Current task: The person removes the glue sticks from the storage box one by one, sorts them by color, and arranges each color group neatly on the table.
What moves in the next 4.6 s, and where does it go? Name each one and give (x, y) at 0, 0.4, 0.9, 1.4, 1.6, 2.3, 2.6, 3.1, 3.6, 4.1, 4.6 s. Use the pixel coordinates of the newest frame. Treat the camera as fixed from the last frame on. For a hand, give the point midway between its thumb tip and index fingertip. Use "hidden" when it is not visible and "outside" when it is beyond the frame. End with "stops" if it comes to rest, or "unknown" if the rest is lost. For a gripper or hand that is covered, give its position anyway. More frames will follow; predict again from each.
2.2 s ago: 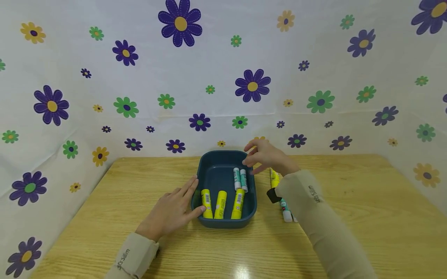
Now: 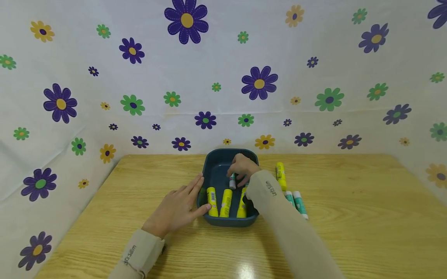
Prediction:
green and white glue stick: (233, 181) (212, 176) (212, 176) (210, 171) (210, 170) (222, 162) (229, 157) (238, 158) (250, 160) (262, 164) (275, 171)
right hand: (230, 168) (220, 169) (215, 169) (211, 164) (212, 162) (222, 155) (228, 150) (236, 150) (248, 152) (259, 156) (271, 163)

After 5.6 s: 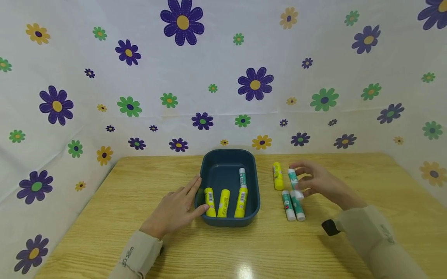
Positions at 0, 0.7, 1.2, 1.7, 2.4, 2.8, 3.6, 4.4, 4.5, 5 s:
green and white glue stick: (295, 183) (305, 196) (306, 202) stops
right hand: (290, 176) (299, 188) (301, 195) (299, 195) (302, 177) (286, 159) (252, 153) (233, 157) (233, 158) (231, 162)

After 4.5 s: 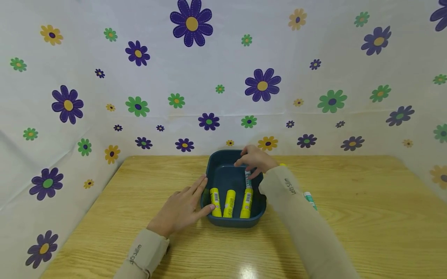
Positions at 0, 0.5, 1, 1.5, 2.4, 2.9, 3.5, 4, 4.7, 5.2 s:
green and white glue stick: (248, 179) (247, 179) (238, 178) (232, 179) (234, 171) (241, 164) (252, 162) (261, 165) (273, 173) (286, 181)
right hand: (239, 159) (237, 163) (236, 163) (231, 172) (232, 165) (238, 157) (248, 155) (258, 157) (269, 165) (281, 173)

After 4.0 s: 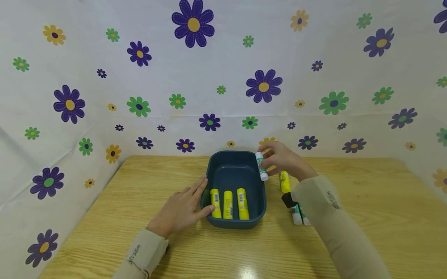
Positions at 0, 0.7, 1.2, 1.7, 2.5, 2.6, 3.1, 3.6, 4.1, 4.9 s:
green and white glue stick: (261, 167) (273, 174) (287, 182) (298, 190) (313, 197) (316, 199) (320, 202) (322, 206) (321, 207) (318, 206)
right hand: (259, 158) (269, 166) (282, 174) (292, 181) (308, 188) (310, 189) (315, 193) (317, 195) (316, 197) (317, 193)

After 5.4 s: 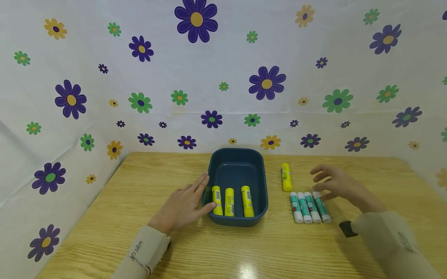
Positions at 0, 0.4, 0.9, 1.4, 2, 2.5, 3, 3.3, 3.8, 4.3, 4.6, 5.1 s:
yellow glue stick: (247, 201) (247, 201) (247, 201) (247, 201) (247, 201) (247, 201) (241, 201) (236, 201) (235, 202) (238, 193) (239, 188) (244, 182)
right hand: (311, 179) (295, 172) (275, 167) (258, 169) (244, 175) (241, 178) (237, 185) (234, 191) (232, 195) (236, 184) (238, 178) (243, 172)

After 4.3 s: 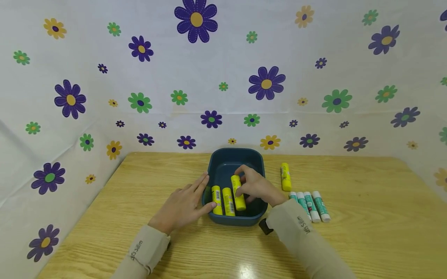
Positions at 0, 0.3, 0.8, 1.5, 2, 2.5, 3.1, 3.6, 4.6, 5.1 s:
yellow glue stick: (238, 193) (239, 188) (244, 181) (260, 172) (274, 169) (283, 170) (292, 170) (297, 173) stops
right hand: (236, 184) (238, 178) (243, 172) (259, 163) (272, 160) (281, 162) (290, 161) (296, 165) stops

